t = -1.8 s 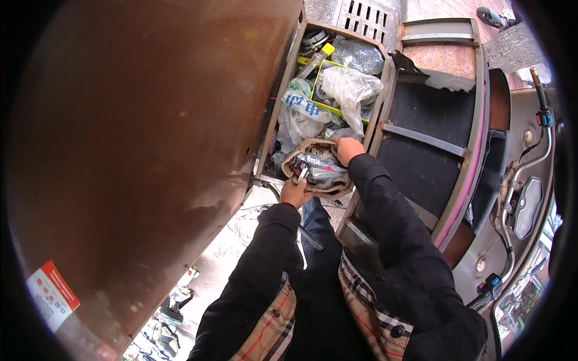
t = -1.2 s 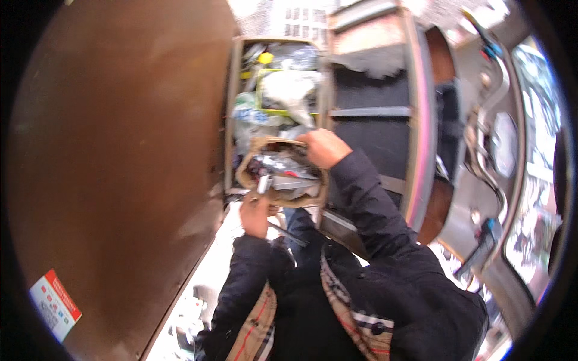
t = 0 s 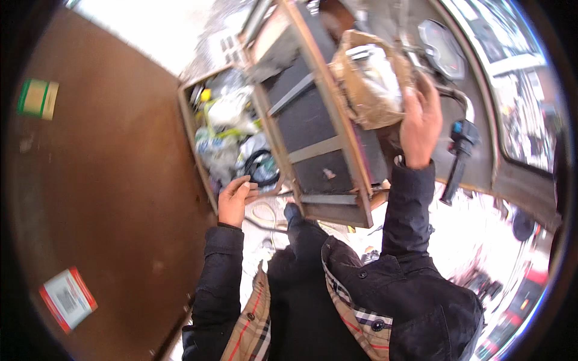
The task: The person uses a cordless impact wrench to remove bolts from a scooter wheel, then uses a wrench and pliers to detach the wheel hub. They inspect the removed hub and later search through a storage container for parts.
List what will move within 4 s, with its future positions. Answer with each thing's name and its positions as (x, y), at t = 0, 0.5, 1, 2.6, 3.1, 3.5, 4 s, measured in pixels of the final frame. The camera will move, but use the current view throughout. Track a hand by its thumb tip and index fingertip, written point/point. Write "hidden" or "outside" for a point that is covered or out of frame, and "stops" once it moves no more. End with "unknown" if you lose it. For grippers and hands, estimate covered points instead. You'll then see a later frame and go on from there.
lime-green box of parts: (228, 116) (226, 118) (229, 112) (233, 225) (253, 276) (266, 307) (307, 306)
translucent white bag with wired part: (231, 108) (231, 108) (235, 104) (236, 227) (262, 299) (320, 287) (357, 270)
left hand: (246, 183)/(248, 177) (242, 262)/(244, 258) (253, 259)/(255, 254) (236, 231)/(235, 225) (247, 282)/(251, 264) (261, 305)/(256, 277) (295, 302)/(288, 280)
right hand: (409, 92)/(417, 75) (242, 132)/(253, 109) (251, 119)/(247, 115) (254, 246)/(247, 242) (296, 285)/(291, 281) (399, 295)/(380, 291) (416, 256)/(402, 252)

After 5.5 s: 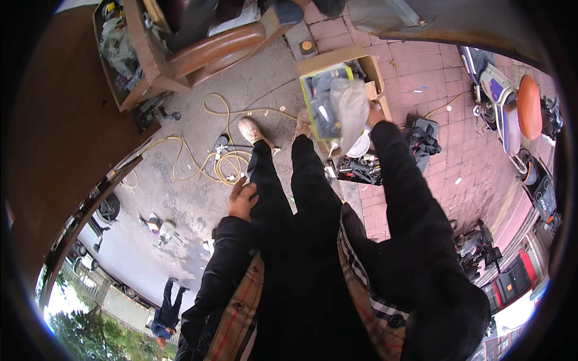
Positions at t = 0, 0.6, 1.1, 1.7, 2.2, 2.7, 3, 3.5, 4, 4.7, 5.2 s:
lime-green box of parts: (330, 102) (329, 83) (329, 83) hidden hidden hidden hidden hidden hidden hidden hidden
translucent white bag with wired part: (350, 106) (363, 73) (363, 73) hidden hidden hidden hidden hidden hidden hidden hidden
plastic bag with green and blue print: (117, 45) (117, 45) (117, 45) (133, 39) (122, 41) (122, 123) (126, 119) (138, 6) outside (140, 14) (140, 14)
left hand: (252, 185)/(246, 178) (219, 191)/(219, 182) (158, 195)/(159, 187) (173, 193)/(175, 188) (151, 162)/(155, 157) (103, 145)/(121, 126) (106, 143)/(114, 134) (115, 126)/(129, 122) (145, 135)/(153, 134) (143, 120)/(150, 119) (135, 106)/(141, 103)
right hand: (356, 104)/(359, 94) (326, 148)/(325, 143) (159, 124)/(156, 103) (135, 63)/(122, 42) (113, 44)/(118, 30) (101, 136)/(99, 111) (110, 143)/(118, 117) (125, 9)/(122, 5) (122, 20)/(120, 18) (148, 68)/(146, 68) (158, 72)/(149, 73)

